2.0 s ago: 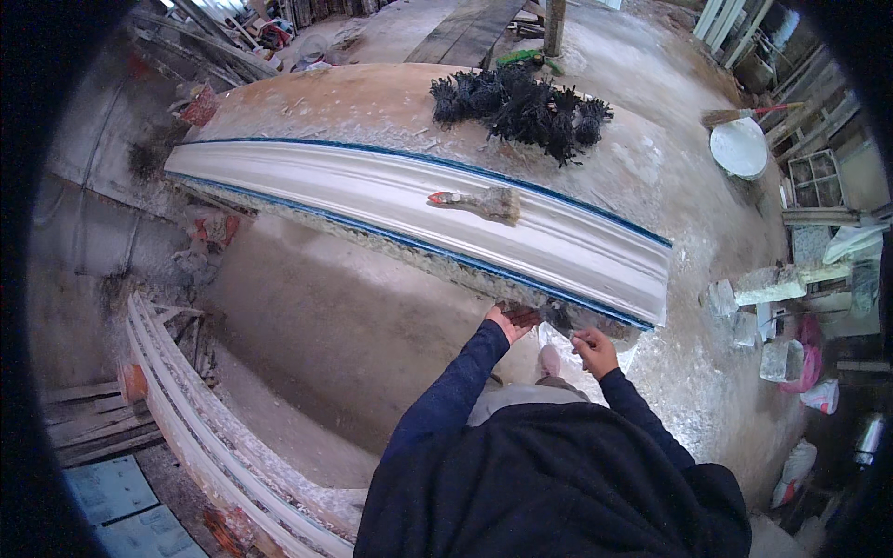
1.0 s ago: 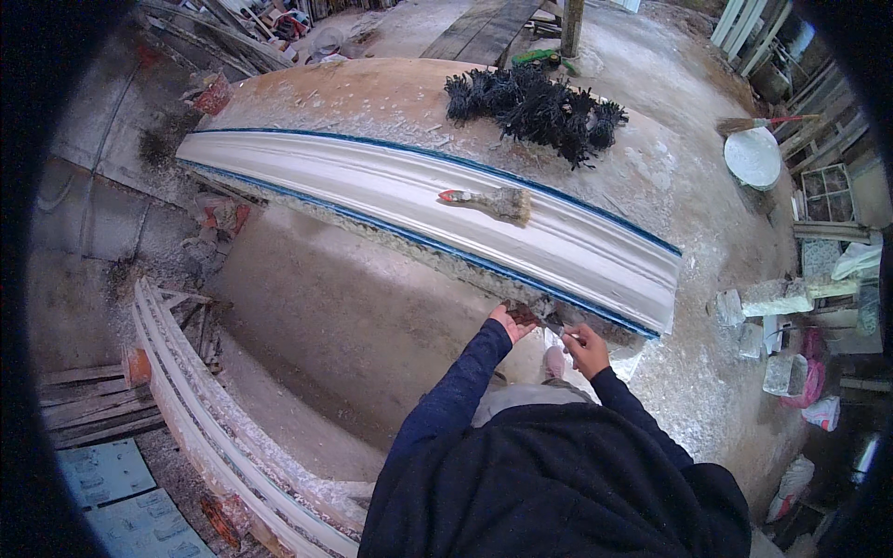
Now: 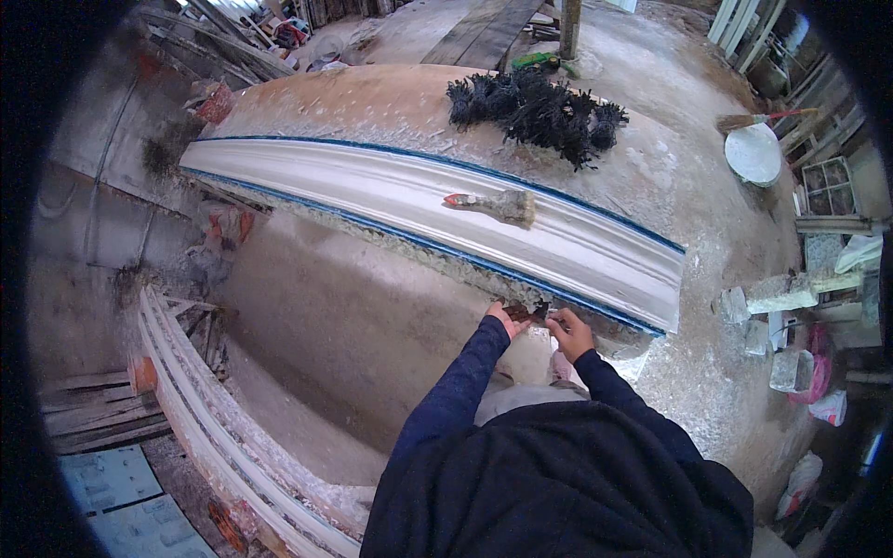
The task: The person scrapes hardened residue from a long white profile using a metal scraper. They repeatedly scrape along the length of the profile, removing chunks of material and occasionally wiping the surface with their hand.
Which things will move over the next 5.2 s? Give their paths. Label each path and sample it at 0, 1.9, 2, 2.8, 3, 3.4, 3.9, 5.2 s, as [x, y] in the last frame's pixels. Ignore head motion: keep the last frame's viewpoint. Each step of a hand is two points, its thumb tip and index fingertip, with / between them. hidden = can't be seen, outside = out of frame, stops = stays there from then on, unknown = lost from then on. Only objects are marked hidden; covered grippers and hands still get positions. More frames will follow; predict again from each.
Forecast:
metal scraper: [546, 317] [648, 332] [665, 338] [668, 379] [646, 363] [647, 350] [627, 339] [633, 342]
left hand: [499, 298]/[520, 303] [556, 335]/[568, 349] [571, 340]/[581, 356] [628, 346]/[636, 355] [585, 341]/[599, 347] [576, 327]/[594, 333] [554, 318]/[577, 323] [539, 312]/[561, 313]
right hand: [550, 321]/[553, 319] [646, 365]/[652, 355] [661, 368]/[668, 359] [677, 396]/[677, 389] [659, 377]/[657, 373] [657, 359]/[655, 355] [637, 349]/[635, 345] [640, 354]/[641, 350]

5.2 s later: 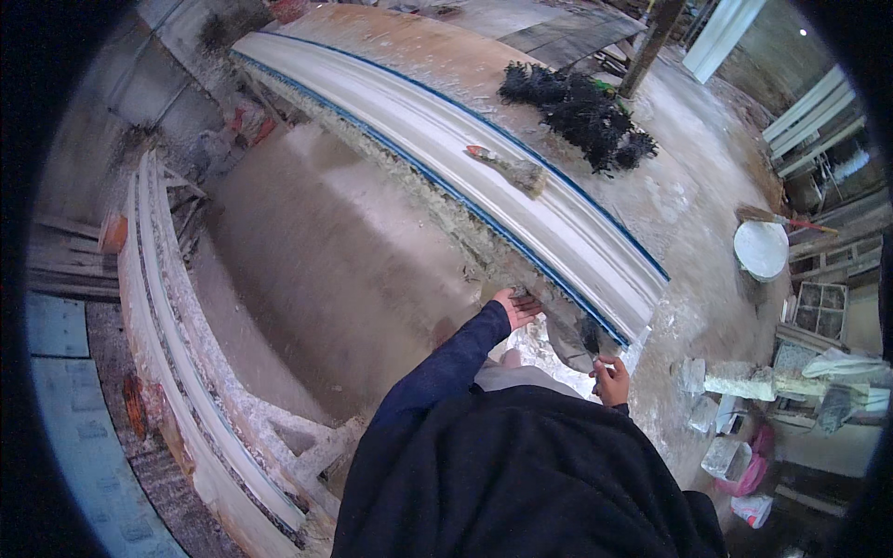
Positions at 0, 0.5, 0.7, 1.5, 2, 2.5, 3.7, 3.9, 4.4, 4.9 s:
metal scraper: [593, 349] [567, 318] [566, 315] [594, 351] [590, 342] [565, 324] [545, 294] [543, 296] [517, 284] [515, 288]
left hand: [513, 288]/[533, 298] [525, 288]/[546, 298] [525, 285]/[547, 296] [528, 295]/[544, 302] [521, 293]/[537, 302] [509, 284]/[528, 291] [497, 272]/[508, 275] [496, 274]/[505, 276] [474, 268]/[485, 267] [462, 257]/[478, 255]
right hand: [597, 361]/[599, 359] [579, 319]/[575, 318] [580, 312]/[574, 312] [600, 364]/[601, 363] [593, 355]/[594, 355] [572, 334]/[574, 333] [558, 313]/[552, 298] [550, 314]/[547, 300] [524, 296]/[526, 287] [524, 301]/[527, 299]

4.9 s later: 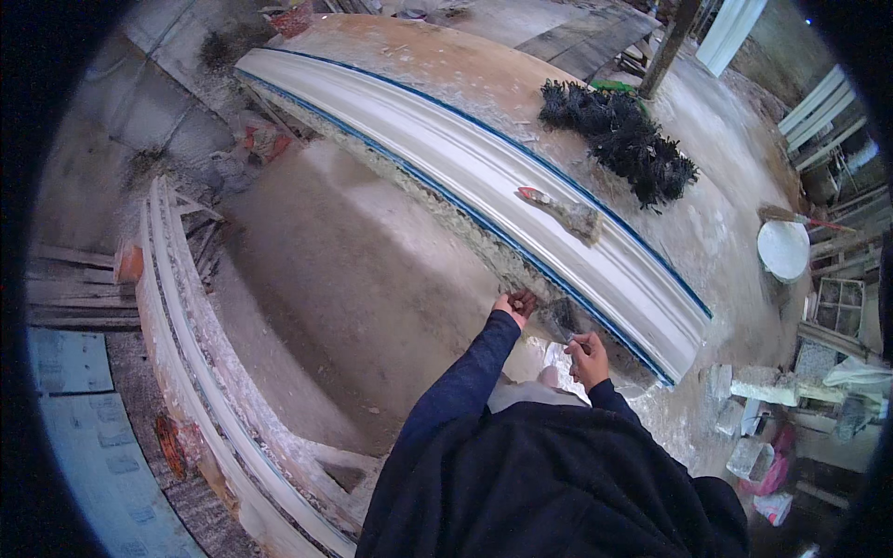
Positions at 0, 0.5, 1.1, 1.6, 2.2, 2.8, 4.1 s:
metal scraper: [567, 331] [579, 341] [572, 332] [580, 339] [565, 332] [561, 327] [540, 329]
right hand: [576, 343]/[578, 340] [583, 354]/[584, 353] [576, 347]/[577, 348] [581, 345]/[583, 347] [574, 345]/[575, 347] [565, 342]/[566, 345] [545, 346]/[550, 342]

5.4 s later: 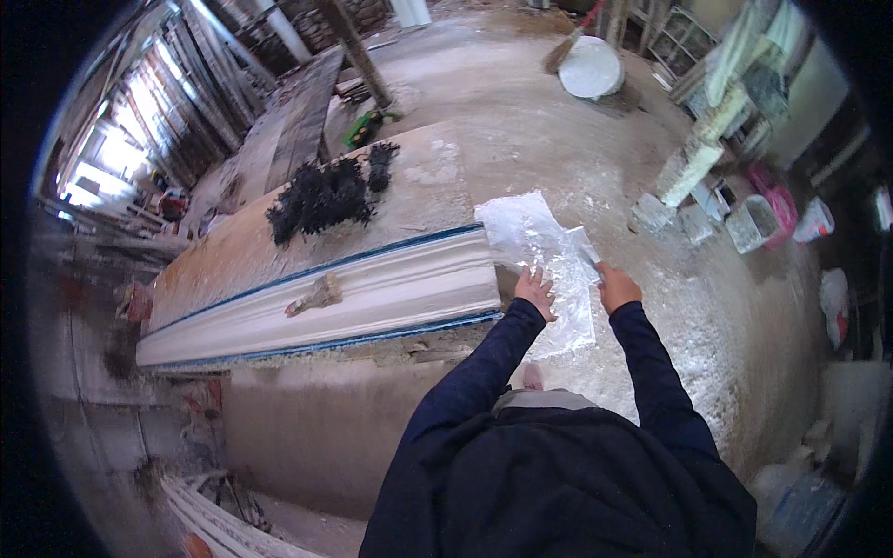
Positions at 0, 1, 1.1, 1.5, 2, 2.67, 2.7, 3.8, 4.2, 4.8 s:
metal scraper: [590, 254] [378, 370] [384, 365] [385, 357] [383, 356] [375, 358] [374, 358] [379, 369] [378, 354] [371, 364]
left hand: [521, 263]/[540, 268] [362, 375]/[376, 365] [355, 379]/[369, 369] [355, 360]/[370, 356] [358, 367]/[375, 358] [359, 364]/[371, 357] stops
right hand: [601, 287]/[600, 267] [395, 375]/[396, 363] [392, 372]/[395, 361] [392, 362]/[399, 359] [386, 361]/[397, 356] [378, 363]/[386, 358] [377, 363]/[385, 358] [384, 377]/[393, 368] [380, 361]/[391, 358] [376, 372]/[386, 364]

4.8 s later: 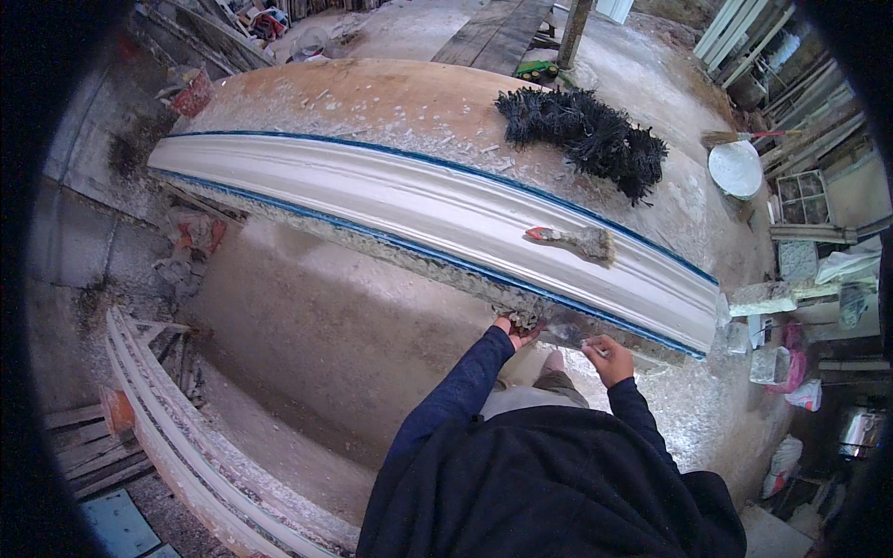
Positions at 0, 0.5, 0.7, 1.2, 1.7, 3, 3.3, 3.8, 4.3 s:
metal scraper: [576, 336] [576, 329] [562, 322] [572, 327] [559, 324] [558, 327] [553, 327] [531, 314] [517, 340]
left hand: [515, 311]/[528, 309] [508, 315]/[521, 316] [509, 315]/[521, 317] [508, 310]/[516, 315] [507, 310]/[515, 312] [497, 313]/[501, 313] [496, 309]/[501, 308] [489, 305]/[494, 308] [478, 313]/[494, 315]
right hand: [584, 349]/[591, 344] [583, 338]/[590, 339] [573, 332]/[580, 331] [578, 337]/[583, 337] [569, 333]/[576, 333] [565, 338]/[571, 338] [559, 334]/[565, 336] [536, 324]/[545, 322] [523, 351]/[532, 343]

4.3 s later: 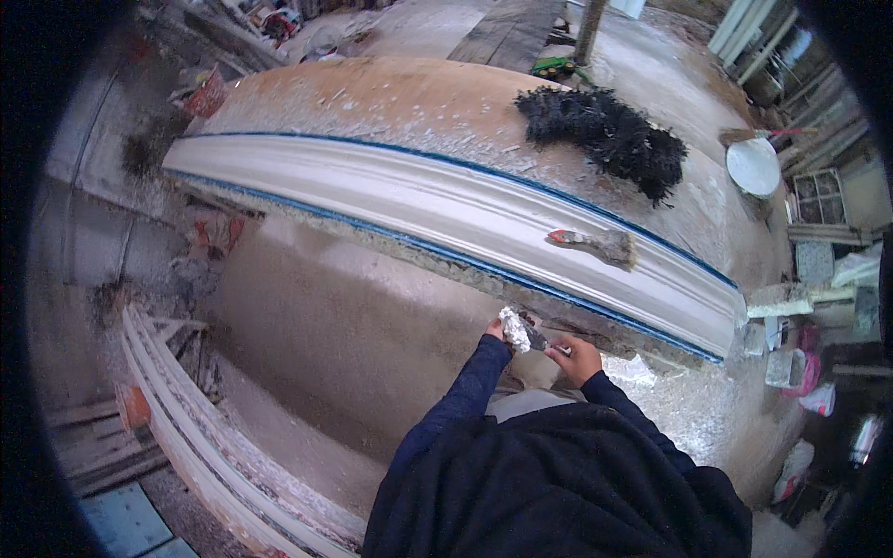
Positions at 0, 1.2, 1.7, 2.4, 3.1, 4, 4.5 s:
metal scraper: [540, 342] [734, 387] [736, 385] [584, 327] [539, 311] [536, 309] [506, 302]
left hand: [500, 313]/[516, 315] [707, 359]/[697, 367] [578, 368]/[586, 362] [485, 301]/[504, 300] [479, 294]/[494, 293] [473, 292]/[485, 294] [481, 291]/[490, 293]
right hand: [546, 353]/[554, 345] [727, 406]/[732, 400] [735, 402]/[735, 394] [589, 341]/[594, 327] [549, 328]/[553, 317] [540, 324]/[545, 314] [519, 320]/[526, 311]

